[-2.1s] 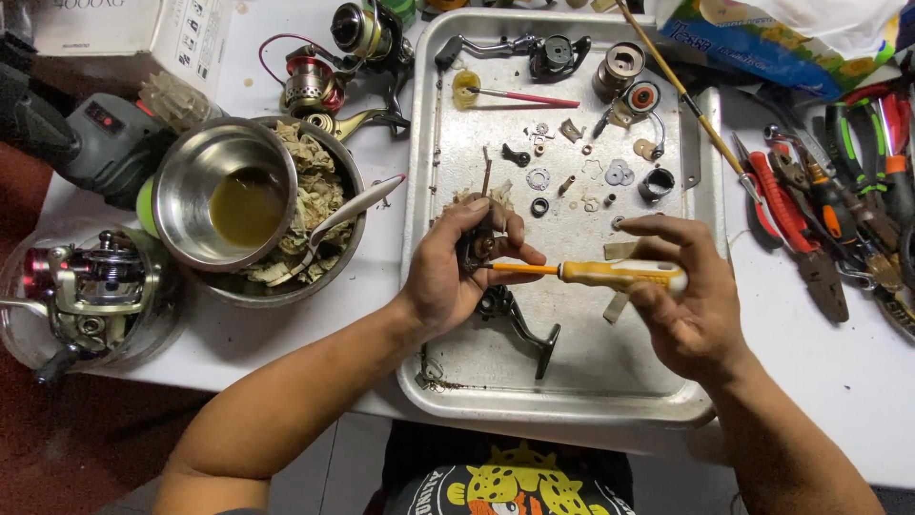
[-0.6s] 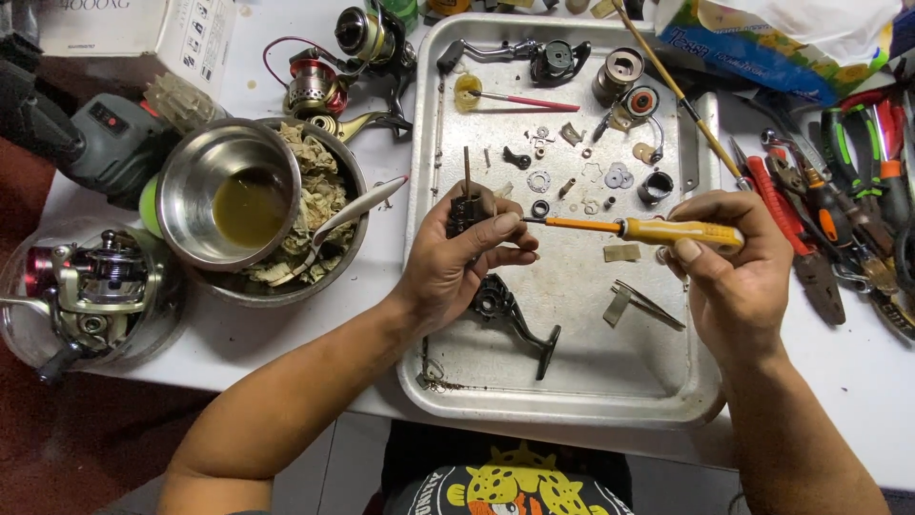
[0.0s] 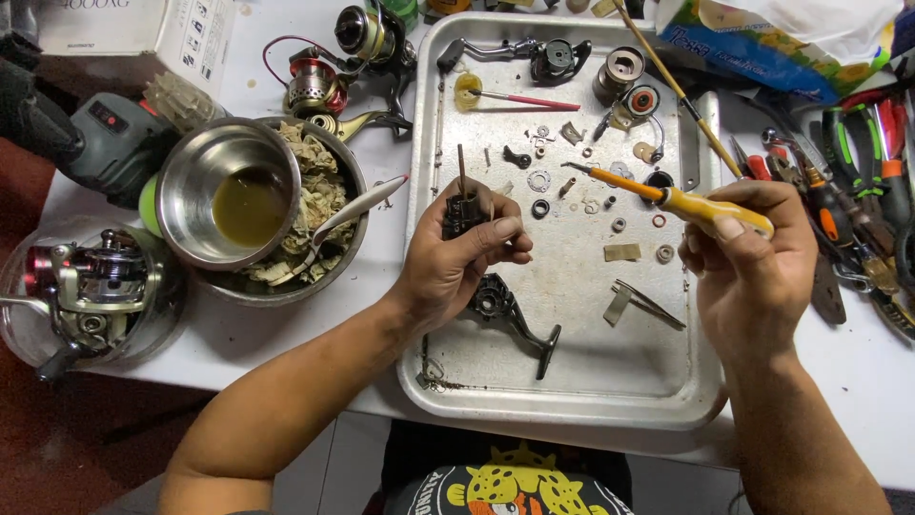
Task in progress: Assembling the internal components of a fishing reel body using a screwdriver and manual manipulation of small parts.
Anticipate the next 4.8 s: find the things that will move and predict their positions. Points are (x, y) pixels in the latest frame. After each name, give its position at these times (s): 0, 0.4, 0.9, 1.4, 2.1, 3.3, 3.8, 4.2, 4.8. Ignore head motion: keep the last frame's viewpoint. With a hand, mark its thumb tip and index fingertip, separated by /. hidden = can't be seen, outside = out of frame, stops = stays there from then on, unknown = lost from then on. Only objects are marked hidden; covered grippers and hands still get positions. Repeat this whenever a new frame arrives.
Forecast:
yellow-orange screwdriver: (675, 202) (638, 226) (707, 179) (604, 257) (569, 219) (603, 207) (614, 254) (616, 235) (712, 181)
black reel body housing: (462, 219) (462, 219) (461, 222) (496, 247) (372, 195) (453, 245) (511, 275) (527, 310) (512, 294)
thin metal main shaft: (462, 170) (461, 171) (463, 173) (521, 207) (334, 158) (411, 167) (553, 218) (587, 254) (634, 214)
bronze drive gear: hidden hidden hidden hidden hidden (460, 242) (512, 283) (529, 313) (517, 294)
left hand: (511, 223)/(488, 213) (514, 223)/(492, 213) (511, 228)/(491, 219) (547, 262)/(526, 247) (431, 169)/(413, 175) (451, 190)/(487, 220) (507, 212)/(544, 264) (559, 263)/(564, 308) (535, 243)/(548, 284)
right hand: (723, 226)/(725, 201) (684, 240)/(683, 217) (732, 227)/(717, 182) (593, 280)/(584, 251) (539, 242)/(537, 227) (575, 222)/(567, 235) (579, 257)/(578, 243) (575, 244)/(566, 247) (664, 177)/(664, 202)

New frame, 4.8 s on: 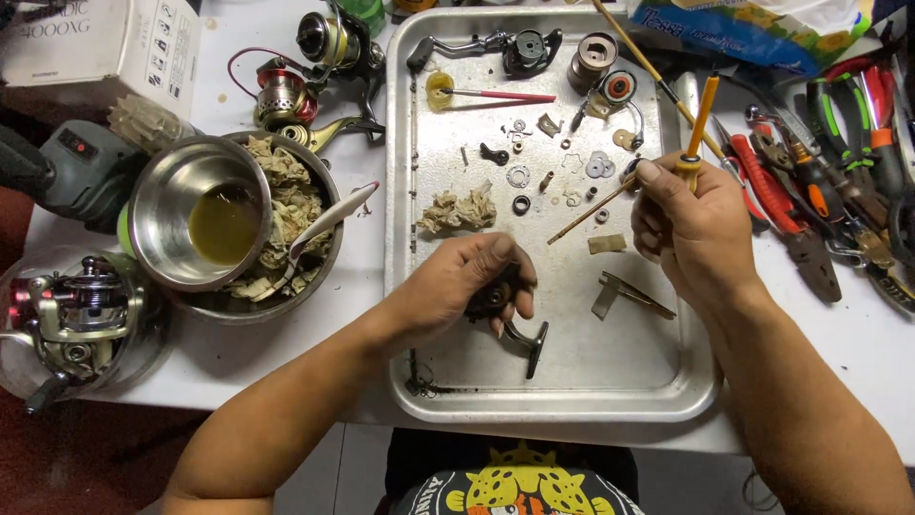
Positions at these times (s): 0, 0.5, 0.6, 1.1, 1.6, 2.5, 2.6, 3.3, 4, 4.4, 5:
yellow-orange screwdriver: (689, 166) (669, 171) (662, 174) (634, 191) (608, 207) (567, 269) (565, 282) (563, 291) (561, 304) stops
black reel body housing: (490, 296) (464, 259) (461, 258) (454, 250) (456, 249) (463, 238) (471, 238) (514, 272) (518, 274) (520, 266) (506, 271)
thin metal main shaft: (589, 213) (572, 214) (565, 215) (550, 218) (538, 226) (545, 228) stops
bronze drive gear: (496, 296) (463, 261) (461, 260) (453, 252) (446, 253) (447, 240) (458, 242) (525, 264) (533, 266) (542, 261) (553, 248)
left hand: (509, 243)/(527, 283) (464, 199)/(499, 241) (461, 190)/(501, 235) (447, 182)/(492, 226) (441, 178)/(493, 223) (437, 179)/(482, 209) (443, 186)/(488, 210) (516, 252)/(523, 243) (529, 262)/(537, 246) (510, 232)/(532, 228) (490, 228)/(527, 234)
right hand: (640, 166)/(642, 191) (625, 174)/(628, 193) (615, 177)/(622, 196) (590, 196)/(592, 198) (600, 225)/(603, 221) (570, 286)/(575, 265) (566, 301)/(573, 279) (529, 290)/(537, 255) (532, 291)/(546, 264) (547, 279)/(555, 251) (570, 273)/(567, 235)

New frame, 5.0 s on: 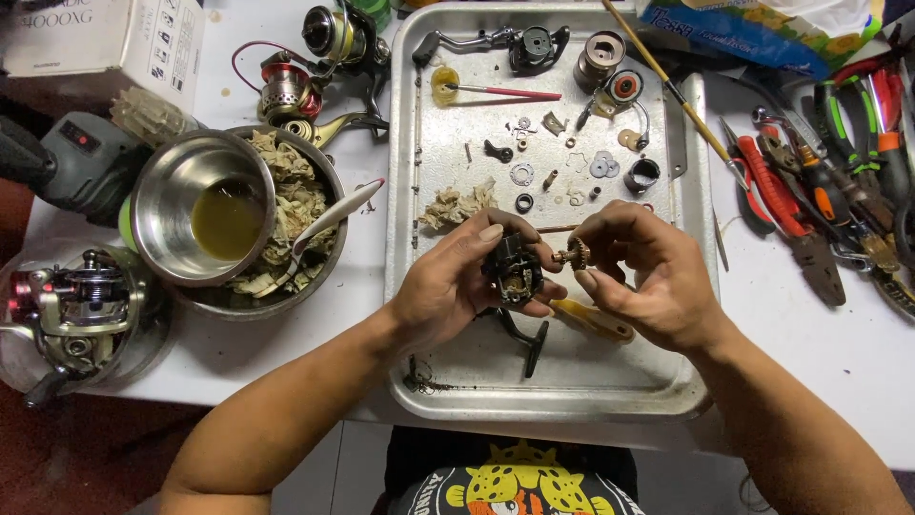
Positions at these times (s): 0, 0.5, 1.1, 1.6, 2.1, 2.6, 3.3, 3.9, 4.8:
black reel body housing: (512, 272) (500, 267) (494, 261) (488, 245) (501, 254) (499, 252) (479, 234) (481, 237) (518, 258)
bronze drive gear: (576, 255) (546, 274) (552, 267) (569, 249) (534, 266) stops
left hand: (497, 229)/(533, 235) (545, 292)/(532, 240) (523, 276)/(521, 236) (461, 212)/(491, 203) (476, 230)/(505, 214) (473, 230)/(501, 212) (452, 207)/(478, 194) (453, 201)/(481, 200) (504, 297)/(512, 219)
right hand: (576, 274)/(574, 236) (544, 291)/(553, 255) (551, 284)/(563, 248) (575, 262)/(587, 236) (574, 261)/(589, 237) (583, 235)/(585, 221) (583, 238)/(593, 238) (585, 233)/(587, 227) (542, 284)/(561, 224)

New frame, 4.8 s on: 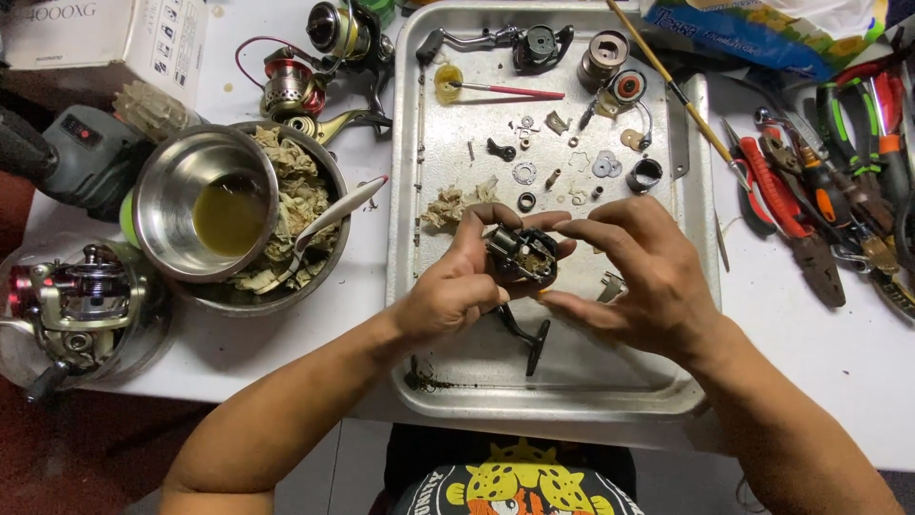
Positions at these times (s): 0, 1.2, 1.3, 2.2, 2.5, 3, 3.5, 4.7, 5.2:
yellow-orange screwdriver: (567, 305) (567, 305) (567, 305) (572, 306) (614, 242) (597, 250) stops
black reel body housing: (522, 257) (539, 258) (537, 258) (498, 241) (463, 215) (481, 221) stops
left hand: (508, 297)/(516, 219) (512, 246)/(559, 206) (513, 246)/(558, 204) (469, 237)/(523, 212) (436, 227)/(480, 184) (476, 242)/(510, 182) (479, 247)/(516, 186) stops
right hand: (545, 284)/(565, 224) (557, 277)/(563, 221) (550, 286)/(565, 213) (572, 326)/(597, 313) (609, 269)/(622, 249) (609, 273)/(609, 249) stops

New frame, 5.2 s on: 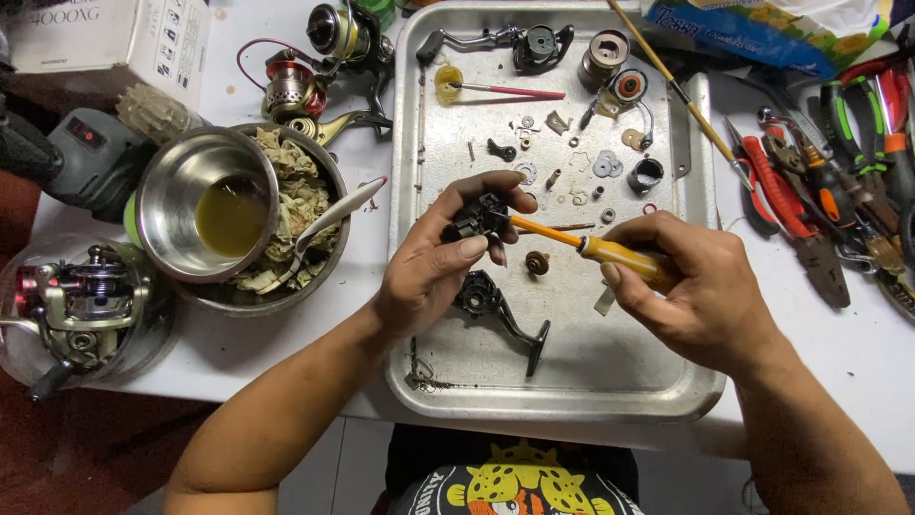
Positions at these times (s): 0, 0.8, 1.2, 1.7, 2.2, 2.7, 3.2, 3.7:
yellow-orange screwdriver: (596, 249) (594, 254) (593, 242) (596, 240) (585, 234) (599, 232) (608, 231) (613, 230)
black reel body housing: (480, 219) (478, 233) (482, 234) (477, 217) (466, 205) (477, 210) (482, 216) (486, 219)
left hand: (478, 247)/(514, 183) (503, 255)/(517, 177) (506, 252)/(521, 185) (492, 241)/(514, 171) (478, 224)/(508, 160) (487, 231)/(512, 166) (492, 242)/(513, 169) (499, 244)/(520, 173)
right hand: (610, 272)/(610, 245) (587, 269)/(571, 230) (589, 242)/(575, 228) (676, 226)/(635, 213) (644, 251)/(645, 213) (641, 254)/(676, 200) (691, 256)/(672, 195) (674, 230)/(688, 186)

